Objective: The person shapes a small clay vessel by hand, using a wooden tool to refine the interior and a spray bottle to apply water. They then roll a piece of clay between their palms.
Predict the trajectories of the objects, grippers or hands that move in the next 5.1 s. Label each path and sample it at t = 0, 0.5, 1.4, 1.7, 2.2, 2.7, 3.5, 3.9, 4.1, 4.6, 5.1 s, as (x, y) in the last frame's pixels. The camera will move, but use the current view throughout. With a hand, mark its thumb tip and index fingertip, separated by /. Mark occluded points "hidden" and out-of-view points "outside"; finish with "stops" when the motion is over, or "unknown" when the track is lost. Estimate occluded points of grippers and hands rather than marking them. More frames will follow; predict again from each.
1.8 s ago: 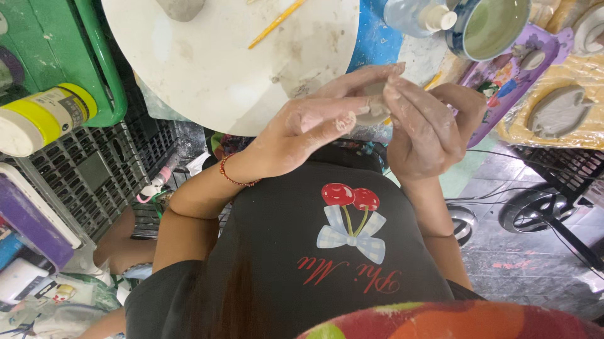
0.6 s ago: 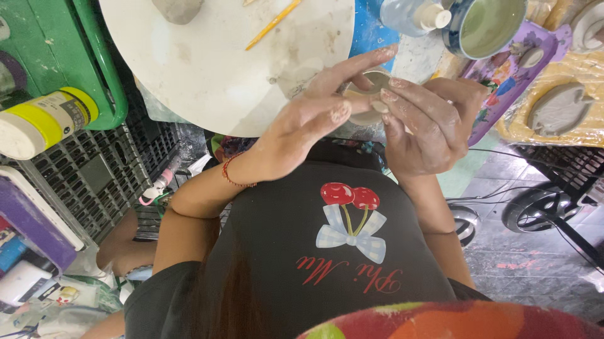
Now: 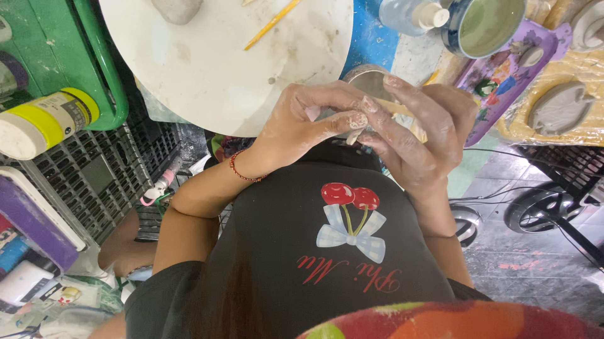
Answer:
small piece of gray clay: (355, 135) (369, 103) (365, 109) (367, 110) (376, 125) (384, 130) (416, 108) (397, 108) (393, 109) (391, 105) (404, 99)
left hand: (359, 121)/(372, 109) (360, 108)/(374, 113) (358, 120)/(368, 102) (362, 123)/(375, 109) (358, 127)/(370, 120) (351, 107)/(375, 119) (377, 137)/(380, 72) (377, 129)/(387, 82) (374, 132)/(391, 93) (379, 118)/(394, 91) (366, 138)/(399, 88)
right hand: (349, 136)/(367, 110) (377, 99)/(378, 87) (366, 115)/(376, 106) (357, 139)/(377, 101) (356, 139)/(371, 107) (361, 138)/(382, 114) (445, 103)/(407, 110) (399, 119)/(387, 112) (400, 116)/(388, 113) (406, 117)/(375, 99) (400, 107)/(389, 104)

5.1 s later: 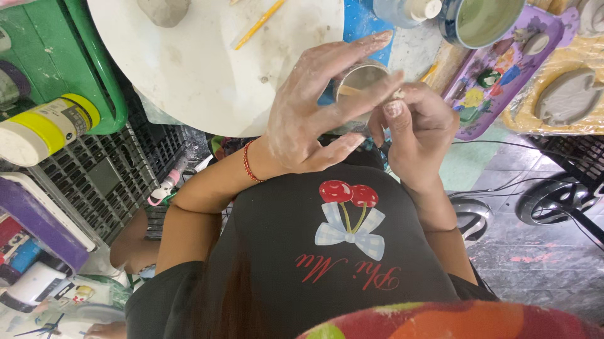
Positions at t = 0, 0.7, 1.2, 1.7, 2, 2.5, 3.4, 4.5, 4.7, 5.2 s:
small piece of gray clay: (398, 94) (355, 122) (356, 115) (357, 105) (370, 103) (355, 103) (342, 96) (367, 118) (362, 123) (363, 118)
left hand: (358, 136)/(389, 84) (358, 142)/(369, 106) (355, 122)/(355, 102) (348, 123)/(363, 79) (357, 120)/(364, 86) (363, 113)/(364, 79) (329, 95)/(329, 88) (360, 112)/(356, 81) (363, 118)/(355, 79) (355, 120)/(362, 83)
right hand: (394, 103)/(384, 99) (392, 135)/(366, 106) (366, 120)/(349, 100) (362, 103)/(354, 98) (373, 96)/(363, 96) (387, 106)/(360, 84) (420, 109)/(387, 111) (367, 128)/(367, 115) (364, 128)/(368, 122) (364, 122)/(369, 116)

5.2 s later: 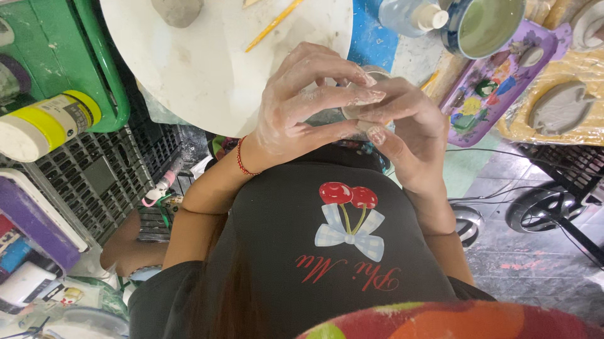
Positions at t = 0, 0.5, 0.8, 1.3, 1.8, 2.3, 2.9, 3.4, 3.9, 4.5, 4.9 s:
small piece of gray clay: (368, 126) (371, 118) (362, 110) (365, 117) (367, 119) (372, 121) (389, 115) (418, 94) (368, 113) (370, 119) (361, 117)
left hand: (360, 128)/(369, 93) (360, 125)/(376, 104) (352, 117)/(360, 100) (354, 114)/(370, 90) (361, 114)/(363, 105) (348, 108)/(371, 102) (352, 113)/(365, 79) (362, 117)/(350, 79) (358, 131)/(369, 99) (356, 122)/(375, 100) (334, 110)/(358, 102)
right hand: (369, 130)/(374, 124) (380, 120)/(375, 110) (400, 109)/(379, 95) (364, 120)/(371, 108) (371, 124)/(369, 110) (383, 117)/(372, 114) (378, 118)/(386, 105) (408, 90)/(408, 96) (386, 110)/(371, 104) (373, 116)/(368, 102) (364, 117)/(351, 101)

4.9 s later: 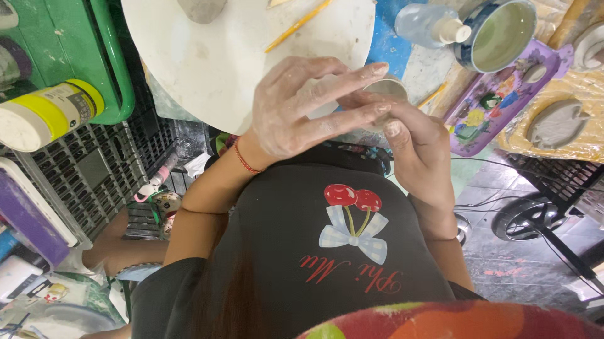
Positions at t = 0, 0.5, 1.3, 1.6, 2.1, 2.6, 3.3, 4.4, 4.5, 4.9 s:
small piece of gray clay: (381, 121) (307, 94) (255, 66) (263, 82) (379, 112) (550, 58) outside outside outside outside
left hand: (355, 112)/(383, 106) (299, 81)/(288, 69) (254, 73)/(248, 59) (262, 89)/(260, 70) (368, 130)/(385, 109) (525, 80)/outside unknown
right hand: (384, 121)/(370, 104) (317, 117)/(321, 88) (284, 94)/(290, 80) (329, 72)/(333, 63) (386, 91)/(346, 86) (548, 44)/(497, 5) outside outside outside outside/(582, 117)

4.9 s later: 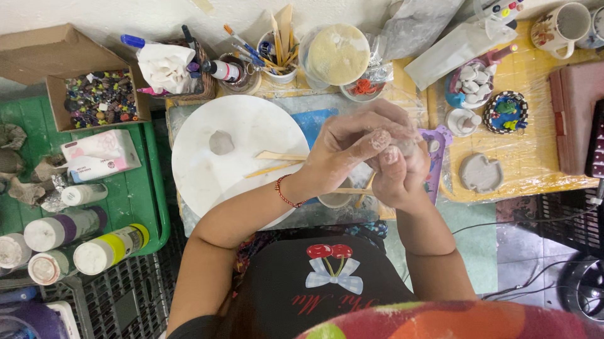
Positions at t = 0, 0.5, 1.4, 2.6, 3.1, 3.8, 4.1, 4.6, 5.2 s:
small piece of gray clay: (402, 146) (390, 142) (392, 145) (394, 169) (362, 176) (322, 188) (323, 186) (310, 182) (308, 162)
clear spray bottle: (329, 141) (329, 141) (329, 141) (329, 141) (329, 141) (329, 141) (329, 141) (329, 141) (351, 179)
left hand: (380, 140)/(399, 142) (380, 152)/(403, 137) (385, 144)/(424, 134) (396, 160)/(409, 151) (361, 177)/(374, 153) (314, 194)/(322, 172) (315, 192)/(323, 176) (306, 188)/(308, 173) (298, 171)/(305, 155)
right hand: (394, 151)/(372, 149) (415, 160)/(375, 166) (410, 154)/(374, 142) (411, 169)/(377, 149) (365, 186)/(359, 175) (328, 194)/(332, 181) (335, 195)/(341, 177) (325, 153)/(339, 131) (379, 167)/(343, 160)

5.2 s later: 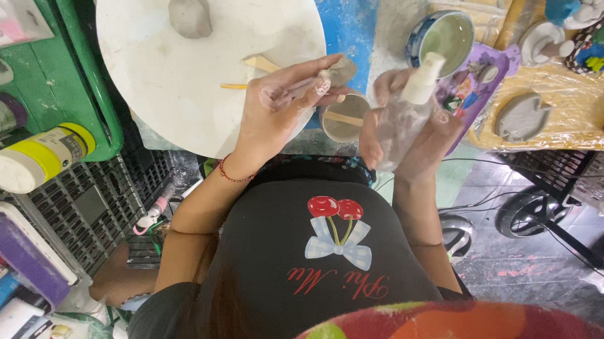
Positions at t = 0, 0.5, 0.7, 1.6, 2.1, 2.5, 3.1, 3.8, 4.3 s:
small piece of gray clay: (340, 73) (353, 87) (353, 95) (351, 95) (340, 97) (340, 96) (348, 95) (350, 119) (336, 130)
clear spray bottle: (406, 118) (373, 125) (367, 129) (379, 129) (402, 89) (373, 53) (367, 53) stops
left hand: (322, 86)/(334, 58) (336, 109)/(349, 67) (341, 114)/(358, 79) (334, 106)/(360, 83) (330, 104)/(353, 91) (336, 99)/(350, 86) (326, 93)/(354, 83) (329, 127)/(361, 116) (330, 132)/(347, 123)
right hand: (461, 109)/(395, 80) (354, 129)/(372, 96) (348, 135)/(362, 101) (359, 133)/(386, 106) (378, 88)/(443, 56) (359, 57)/(392, 30) (355, 69)/(381, 53) (326, 134)/(350, 89) (322, 134)/(335, 104)

